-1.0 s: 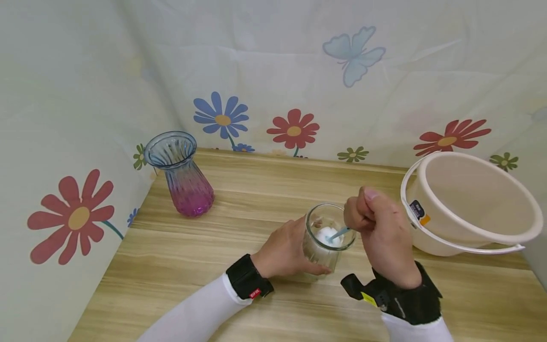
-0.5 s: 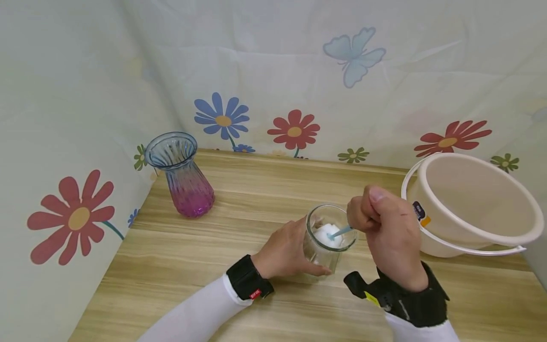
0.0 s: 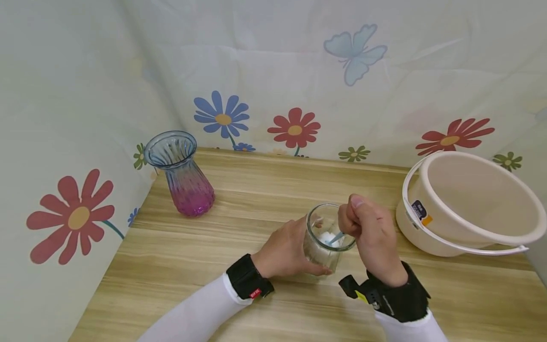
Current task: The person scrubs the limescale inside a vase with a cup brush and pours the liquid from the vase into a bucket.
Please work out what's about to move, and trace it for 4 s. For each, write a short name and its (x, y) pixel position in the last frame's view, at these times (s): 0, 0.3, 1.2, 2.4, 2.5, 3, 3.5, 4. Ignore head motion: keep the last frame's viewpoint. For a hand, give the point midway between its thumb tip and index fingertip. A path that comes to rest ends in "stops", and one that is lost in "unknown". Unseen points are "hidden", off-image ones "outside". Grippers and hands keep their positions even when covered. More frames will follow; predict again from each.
white sponge cup brush with blue handle: (341, 235) (340, 235) (354, 226) (338, 226) (339, 226) (355, 224) (333, 222) (328, 225)
right hand: (357, 211) (358, 211) (388, 210) (360, 208) (365, 210) (395, 210) (352, 202) (345, 203)

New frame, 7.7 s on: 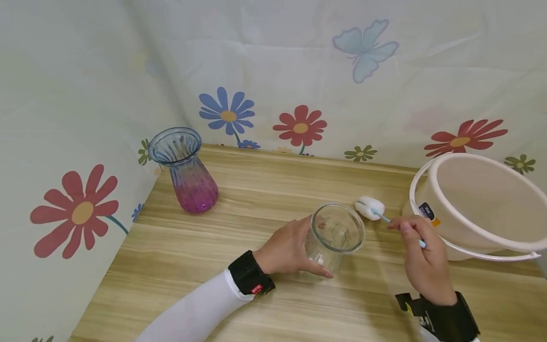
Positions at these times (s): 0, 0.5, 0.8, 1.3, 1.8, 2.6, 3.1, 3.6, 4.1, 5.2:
clear glass vase: (332, 241) (332, 241) (332, 241) (332, 241) (332, 241) (332, 241) (331, 241) (332, 242) (351, 233) (450, 200)
white sponge cup brush with blue handle: (392, 223) (389, 233) (386, 234) (382, 237) stops
left hand: (334, 242) (334, 243) (334, 244) (332, 245) (332, 245) (334, 242) (333, 243) (331, 243) (346, 241) (407, 207)
right hand: (399, 225) (403, 249) (398, 254) (394, 260) (389, 260) (341, 245) (329, 236) (325, 238) (345, 230) (452, 182)

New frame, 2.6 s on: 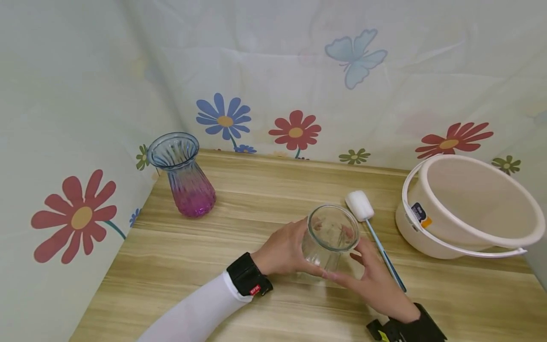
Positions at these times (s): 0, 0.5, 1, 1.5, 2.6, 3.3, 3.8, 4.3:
clear glass vase: (327, 242) (327, 242) (327, 242) (345, 232) (434, 196) (452, 185) (461, 181) (460, 181)
left hand: (330, 243) (329, 243) (327, 243) (342, 241) (399, 206) (423, 184) (438, 177) (440, 179)
right hand: (336, 245) (325, 237) (321, 238) (340, 230) (439, 182) (469, 170) stops

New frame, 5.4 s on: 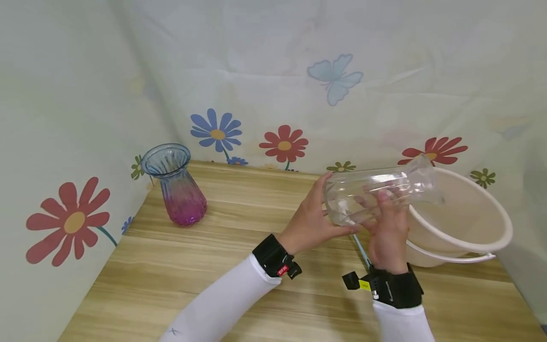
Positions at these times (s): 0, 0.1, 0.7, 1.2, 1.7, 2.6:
clear glass vase: (380, 192) (368, 194) (317, 210) (298, 214) (273, 193) (232, 169)
left hand: (348, 200) (340, 204) (314, 227) (306, 231) (274, 206) (236, 180)
right hand: (383, 186) (372, 188) (317, 207) (300, 211) (273, 189) (235, 166)

